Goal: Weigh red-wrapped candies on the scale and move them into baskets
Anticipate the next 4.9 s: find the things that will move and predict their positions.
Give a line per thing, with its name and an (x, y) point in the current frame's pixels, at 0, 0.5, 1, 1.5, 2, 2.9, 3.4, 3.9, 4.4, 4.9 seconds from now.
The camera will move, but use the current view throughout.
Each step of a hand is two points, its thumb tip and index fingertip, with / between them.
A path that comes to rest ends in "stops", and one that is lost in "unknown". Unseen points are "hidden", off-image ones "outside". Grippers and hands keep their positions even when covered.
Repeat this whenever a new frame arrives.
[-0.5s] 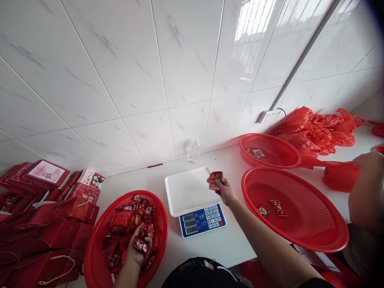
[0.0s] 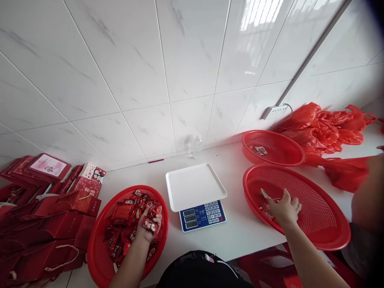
handful of red-wrapped candies: (152, 218) (188, 186) (194, 189) (193, 191) (193, 191) (193, 191) (193, 191) hidden hidden hidden
few red-wrapped candies: hidden hidden hidden hidden hidden (137, 220) (179, 208) (191, 192) (192, 194) (192, 195)
left hand: (153, 207)/(156, 205) (185, 177)/(183, 175) (187, 182)/(187, 184) (153, 219)/(150, 216) (155, 228)/(156, 221) (143, 223)/(143, 218) (181, 202)/(181, 196) (189, 189)/(189, 183) (187, 198)/(187, 186) (163, 205)/(165, 201)
right hand: (268, 193)/(284, 189) (194, 184)/(188, 187) (203, 187)/(202, 182) (206, 211)/(203, 206) (199, 219)/(196, 213) (200, 222)/(197, 216) (187, 207)/(183, 204) (199, 190)/(199, 182) (202, 200)/(200, 193) (211, 203)/(208, 200)

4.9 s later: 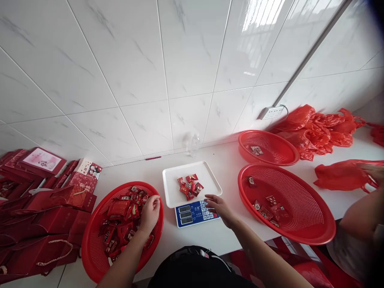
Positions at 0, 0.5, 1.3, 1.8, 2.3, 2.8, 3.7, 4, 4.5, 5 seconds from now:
few red and orange wrapped candies: hidden hidden hidden hidden hidden hidden (135, 221) (136, 218) (175, 224) (188, 220)
left hand: (159, 201)/(161, 197) (146, 233)/(148, 221) (154, 215)/(152, 202) (151, 223)/(151, 214) (154, 222)/(154, 211) (149, 219)/(150, 219) (135, 214)/(139, 214) (138, 212)/(140, 211) (177, 228)/(176, 218) (174, 224)/(179, 216)
right hand: (206, 200)/(204, 197) (199, 208)/(197, 206) (195, 214)/(193, 212) (196, 217)/(196, 215) (200, 218)/(199, 215) (208, 210)/(207, 208) (235, 201)/(236, 199) (195, 207)/(194, 204) (176, 225)/(174, 219) (187, 208)/(185, 211)

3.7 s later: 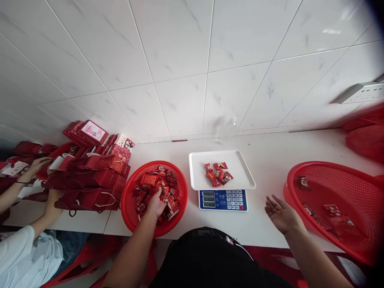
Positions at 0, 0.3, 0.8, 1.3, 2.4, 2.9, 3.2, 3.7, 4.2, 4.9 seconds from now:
few red and orange wrapped candies: (162, 193) (163, 190) (201, 204) (214, 203) (195, 200) (186, 203) (188, 204) (187, 202) (187, 202) (183, 205)
bunch of red candy packets: hidden hidden hidden hidden (219, 175) (217, 173) (220, 166) (259, 169) (290, 194) (290, 194)
three small red candies: hidden hidden hidden hidden hidden hidden (216, 167) (216, 167) (216, 167) (208, 169)
left hand: (162, 186)/(165, 187) (165, 186)/(167, 185) (204, 209)/(202, 199) (201, 204)/(206, 198) (194, 189)/(201, 191) (186, 192)/(190, 193) (189, 194)/(192, 194) (189, 192)/(192, 192) (189, 192)/(192, 191) (183, 194)/(186, 194)
right hand: (272, 197)/(273, 196) (224, 193)/(222, 190) (202, 205)/(200, 199) (214, 192)/(212, 194) (197, 212)/(189, 192) (210, 181)/(209, 171) (221, 173)/(214, 168) (257, 166)/(260, 162) (274, 183)/(277, 179) (199, 175)/(199, 164)

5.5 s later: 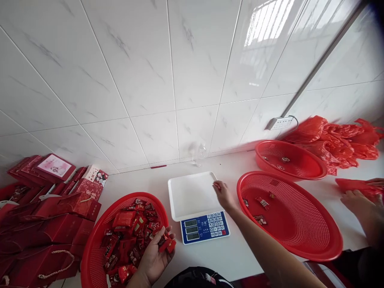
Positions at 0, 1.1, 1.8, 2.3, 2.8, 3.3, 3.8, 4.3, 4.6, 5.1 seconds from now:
few red and orange wrapped candies: (167, 242) (197, 189) stops
three small red candies: (217, 186) (249, 205) stops
handful of dark red candies: hidden hidden hidden (145, 246) (141, 241) (137, 235) (163, 244) (175, 237) (181, 235) (183, 213)
red and gold snack packet: hidden hidden hidden hidden hidden hidden (174, 230) (204, 200) stops
dark red candy packet: hidden hidden hidden hidden hidden hidden hidden hidden (185, 233) (201, 214)
left hand: (166, 228)/(169, 228) (177, 201)/(178, 199) (144, 271)/(146, 240) (146, 254)/(145, 242) unknown
right hand: (215, 185)/(213, 183) (223, 204)/(222, 195) (210, 215)/(208, 207) (212, 217)/(210, 210) (211, 216)/(208, 210) (211, 220)/(207, 214) (193, 222)/(185, 223) (205, 214)/(207, 201) (185, 233)/(181, 229) (201, 212)/(199, 211)

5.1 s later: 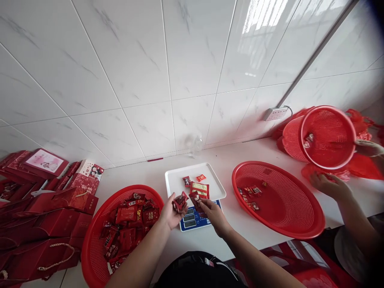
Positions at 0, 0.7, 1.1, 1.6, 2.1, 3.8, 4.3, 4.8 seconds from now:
handful of dark red candies: (180, 203) (176, 218) (162, 222) (161, 222) (173, 221) hidden hidden hidden
dark red candy packet: (197, 203) (194, 184) stops
left hand: (177, 193)/(182, 197) (175, 203)/(179, 205) (158, 208)/(165, 210) (158, 211)/(162, 211) (177, 224)/(176, 216) (153, 216)/(153, 215) unknown
right hand: (198, 201)/(196, 201) (202, 189)/(202, 183) (202, 207)/(200, 204) (202, 205)/(201, 199) (189, 214)/(186, 213) (196, 226)/(195, 225) (196, 224)/(195, 224) (235, 200)/(235, 194)

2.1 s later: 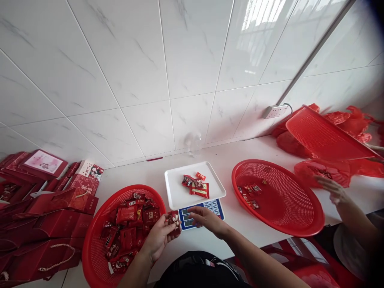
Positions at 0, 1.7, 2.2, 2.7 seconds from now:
left hand: (177, 224)/(176, 215) (153, 216)/(153, 215) unknown
right hand: (189, 214)/(186, 213) (196, 225)/(195, 224) (196, 224)/(195, 223) (235, 199)/(234, 193)

